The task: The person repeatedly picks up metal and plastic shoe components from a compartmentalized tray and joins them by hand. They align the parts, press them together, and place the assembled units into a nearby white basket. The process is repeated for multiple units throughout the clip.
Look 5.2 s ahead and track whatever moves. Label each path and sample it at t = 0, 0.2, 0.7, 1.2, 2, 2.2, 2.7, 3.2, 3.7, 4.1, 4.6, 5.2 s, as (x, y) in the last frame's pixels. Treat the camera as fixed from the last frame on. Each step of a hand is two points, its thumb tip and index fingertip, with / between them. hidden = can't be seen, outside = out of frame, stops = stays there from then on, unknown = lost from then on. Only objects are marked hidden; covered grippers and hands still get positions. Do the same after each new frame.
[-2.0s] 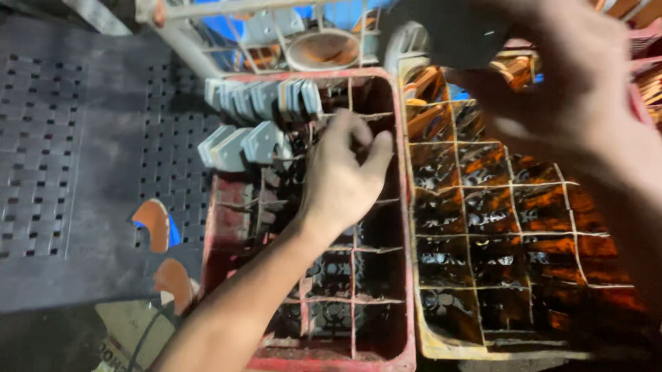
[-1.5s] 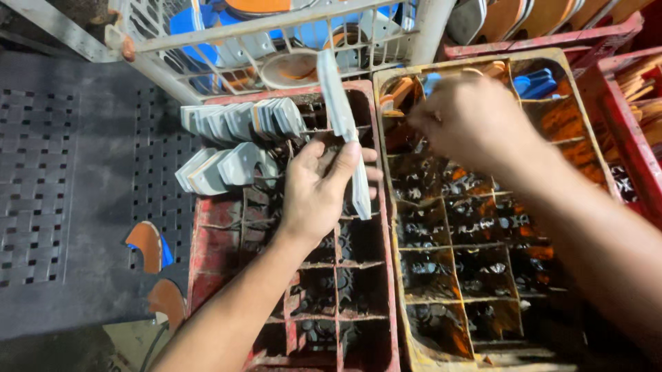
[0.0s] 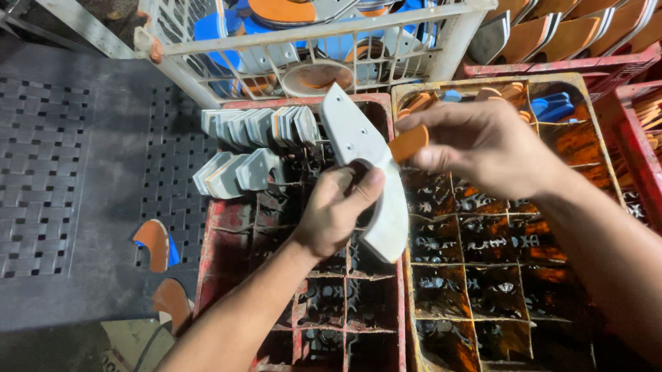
grey curved plate stack: (370, 160) (395, 170) (371, 163) (457, 114) (445, 140) (446, 134) (444, 135) (434, 137) (429, 141) (416, 147) (404, 135) (453, 130)
orange curved plastic piece: (409, 143) (412, 167) (385, 154) (355, 139) (385, 167) (387, 166) (387, 165) (389, 162) (390, 165) (395, 181) (383, 171) (396, 161)
left hand: (381, 172)/(391, 189) (404, 192)/(400, 188) (388, 178)/(393, 191) (368, 156)/(343, 130) (410, 189)/(383, 155) (407, 181)/(386, 156) (399, 182)/(390, 156) (398, 182)/(400, 160) (396, 186)/(399, 174) (392, 191)/(402, 193) (383, 191)/(378, 187) (406, 200)/(389, 180)
right hand: (425, 161)/(403, 128) (410, 215)/(390, 158) (395, 200)/(389, 153) (436, 149)/(415, 106) (400, 163)/(394, 138) (404, 159)/(403, 132) (402, 164)/(398, 133) (397, 168)/(396, 133) (392, 171)/(391, 156) (414, 161)/(398, 142) (409, 158)/(406, 136) (405, 153)/(398, 134)

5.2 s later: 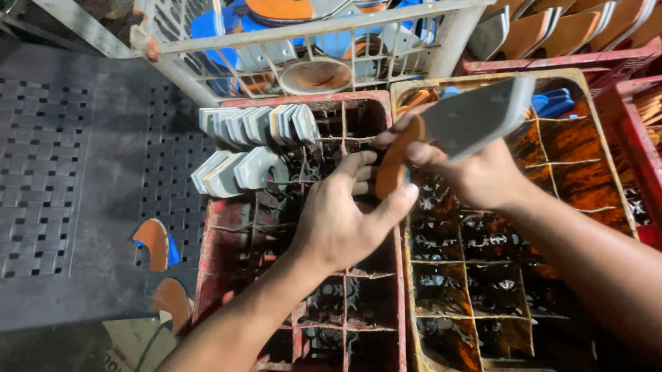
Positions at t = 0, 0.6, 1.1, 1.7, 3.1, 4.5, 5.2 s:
grey curved plate stack: (455, 126) (442, 138) (460, 106) (462, 125) (425, 149) (325, 106) (371, 140)
orange curved plastic piece: (396, 158) (391, 164) (405, 161) (406, 175) (400, 178) (324, 151) (351, 168)
left hand: (407, 198)/(389, 177) (404, 194)/(407, 184) (417, 210)/(409, 175) (401, 192)/(406, 176) (402, 202)/(412, 202) (307, 119)/(349, 140) (368, 155)/(395, 143)
right hand: (406, 150)/(399, 130) (400, 164)/(393, 141) (417, 144)/(399, 136) (417, 159)/(394, 141) (400, 172)/(394, 167) (465, 66)/(470, 71) (412, 163)/(408, 153)

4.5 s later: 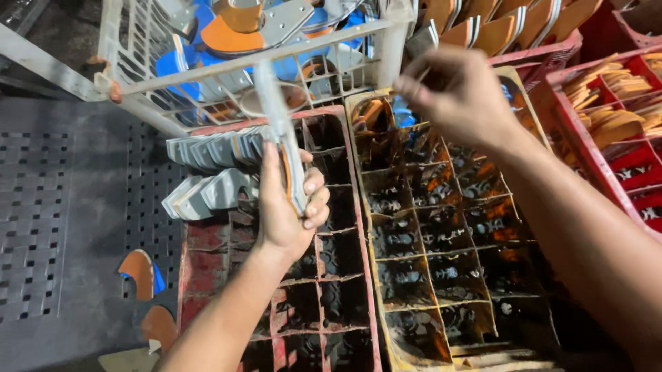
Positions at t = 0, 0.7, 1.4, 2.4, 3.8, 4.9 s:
grey curved plate stack: (282, 134) (330, 159) (332, 155) (329, 146) (335, 151) (318, 143)
orange curved plastic piece: (287, 174) (314, 187) (340, 199) (341, 191) (342, 192) (331, 185)
orange curved plastic piece: hidden hidden hidden (353, 172) (353, 187) (343, 179)
left hand: (267, 148)/(309, 161) (327, 173)/(353, 160) (337, 169)/(355, 162) (335, 170)/(344, 169) (348, 183)/(350, 162) (337, 181)/(341, 166)
right hand: (398, 88)/(405, 91) (371, 175)/(369, 167) (375, 166)/(372, 153) (348, 161)/(346, 134) (350, 168)/(345, 154) (348, 230)/(335, 138)

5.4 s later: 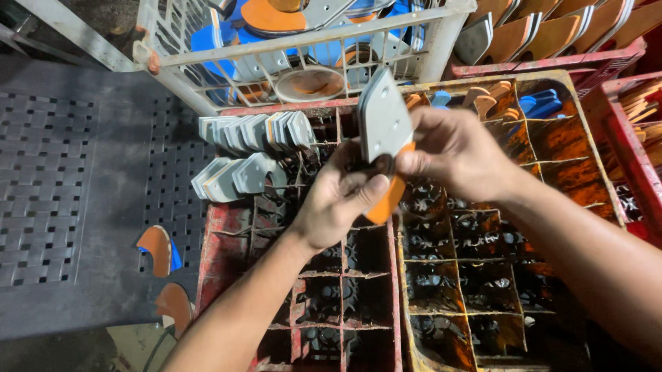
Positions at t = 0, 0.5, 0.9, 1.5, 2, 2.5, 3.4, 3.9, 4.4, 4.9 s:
grey curved plate stack: (386, 134) (393, 119) (396, 141) (401, 147) (389, 143) (404, 166) (379, 160) (386, 156) (387, 163) (443, 212)
orange curved plastic piece: hidden hidden hidden hidden hidden hidden (379, 195) (380, 202) (385, 210) (415, 264)
orange curved plastic piece: (391, 188) (399, 176) (422, 210) (428, 214) (414, 213) (421, 228) (396, 199) (395, 205) (399, 210) (429, 267)
left hand: (390, 188)/(389, 148) (394, 201)/(394, 189) (421, 237)/(423, 231) (422, 240)/(426, 235) (418, 225)/(411, 207) (438, 239)/(409, 260) (403, 204)/(408, 181) (395, 202)/(403, 183) (407, 209)/(414, 204) (418, 203)/(438, 240)
right hand: (398, 163)/(389, 145) (402, 149)/(409, 135) (415, 138)/(400, 158) (439, 104)/(386, 154) (414, 124)/(404, 162) (439, 136)/(421, 167) (397, 191)/(365, 152) (376, 182)/(372, 176) (395, 162)/(377, 162) (531, 131)/(446, 206)

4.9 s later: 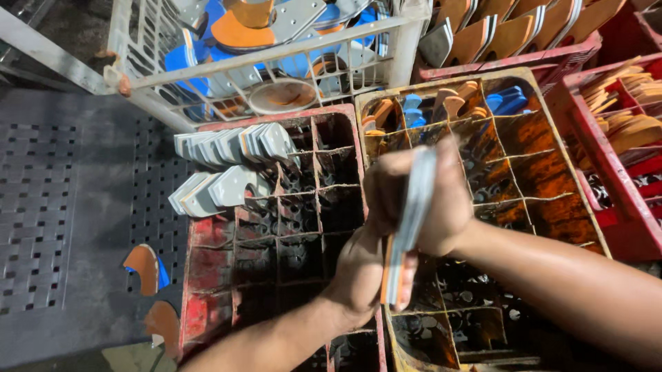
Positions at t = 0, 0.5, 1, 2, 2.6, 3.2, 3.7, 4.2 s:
grey curved plate stack: (411, 215) (402, 205) hidden hidden hidden hidden hidden hidden
orange curved plastic piece: (388, 267) (377, 257) hidden hidden hidden hidden hidden hidden
grey curved plate stack: hidden hidden hidden hidden hidden (444, 157) (455, 110) (455, 111)
left hand: (390, 208)/(411, 243) (371, 202)/(404, 229) (370, 177)/(381, 199) (373, 207)/(370, 215) (226, 218)/(212, 176) (468, 224)/(411, 111) (458, 143)/(452, 136) (457, 138)/(456, 131)
right hand: (474, 135)/(413, 209) (426, 156)/(375, 166) (389, 91)/(389, 93) (400, 128)/(395, 111) (458, 66)/(461, 67) (428, 202)/(410, 144) (517, 82)/(512, 72) (529, 68)/(525, 64)

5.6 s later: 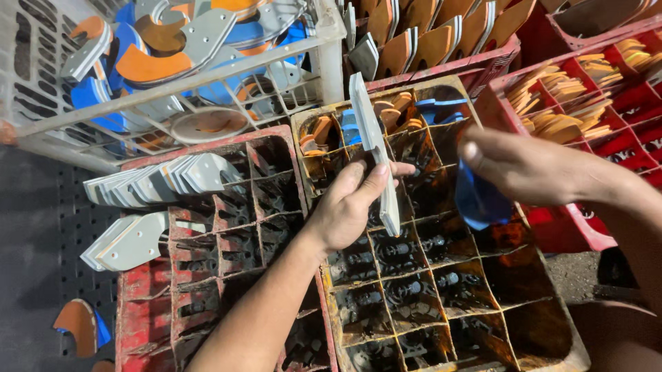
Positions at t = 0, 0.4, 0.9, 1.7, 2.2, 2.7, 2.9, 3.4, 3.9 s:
grey curved plate stack: (378, 152) (375, 153) (391, 172) (451, 138) (452, 140) (444, 148) (439, 144) (432, 142) (402, 129)
blue curved plastic piece: (478, 192) (534, 183) (424, 186) (402, 174) (399, 170) (398, 171) (400, 165) (401, 163) (391, 164)
blue curved plastic piece: (474, 204) (476, 218) stops
left hand: (384, 165)/(409, 172) (382, 167)/(405, 173) (392, 193)/(411, 188) (396, 190)/(393, 173) (407, 187)/(394, 170) (407, 188)/(395, 172) (405, 189)/(396, 172) (403, 191)/(397, 178) (392, 188)/(389, 163)
right hand: (468, 152)/(468, 160) (510, 143)/(495, 146) (422, 149)/(409, 136) (415, 166)/(419, 159) (417, 176)/(414, 139) (407, 177)/(411, 146) (406, 172)/(413, 156) (408, 168)/(409, 150) (410, 160)/(409, 135)

